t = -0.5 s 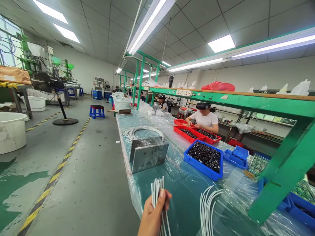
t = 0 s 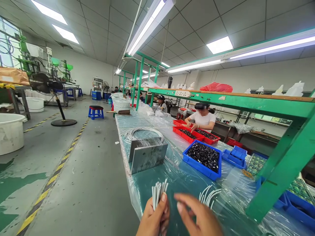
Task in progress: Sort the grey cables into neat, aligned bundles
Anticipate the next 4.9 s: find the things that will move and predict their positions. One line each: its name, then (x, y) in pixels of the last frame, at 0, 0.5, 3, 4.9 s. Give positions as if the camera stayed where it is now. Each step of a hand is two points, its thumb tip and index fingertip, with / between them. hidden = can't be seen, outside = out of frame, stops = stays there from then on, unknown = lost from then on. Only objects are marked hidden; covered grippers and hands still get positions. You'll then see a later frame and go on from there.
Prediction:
thick bundle of grey cables: (158, 206) (157, 205) (158, 208) (172, 206)
curved bunch of grey cables: (207, 202) (207, 202) (195, 211) (187, 197)
left hand: (166, 192)/(164, 212) (171, 200)/(170, 204) (169, 191)/(162, 217) (190, 208)/(192, 207)
right hand: (178, 205)/(173, 198) (150, 213)/(155, 170) (192, 221)/(194, 219) (186, 208)/(185, 195)

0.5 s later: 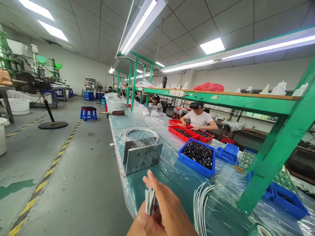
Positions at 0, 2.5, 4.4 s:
thick bundle of grey cables: (150, 206) (152, 209) (166, 206)
curved bunch of grey cables: (200, 210) (190, 210) (181, 196)
left hand: (163, 201)/(164, 204) (163, 191)/(156, 218) (183, 207)/(185, 205)
right hand: (142, 215)/(148, 171) (187, 220)/(189, 218) (180, 207)/(180, 194)

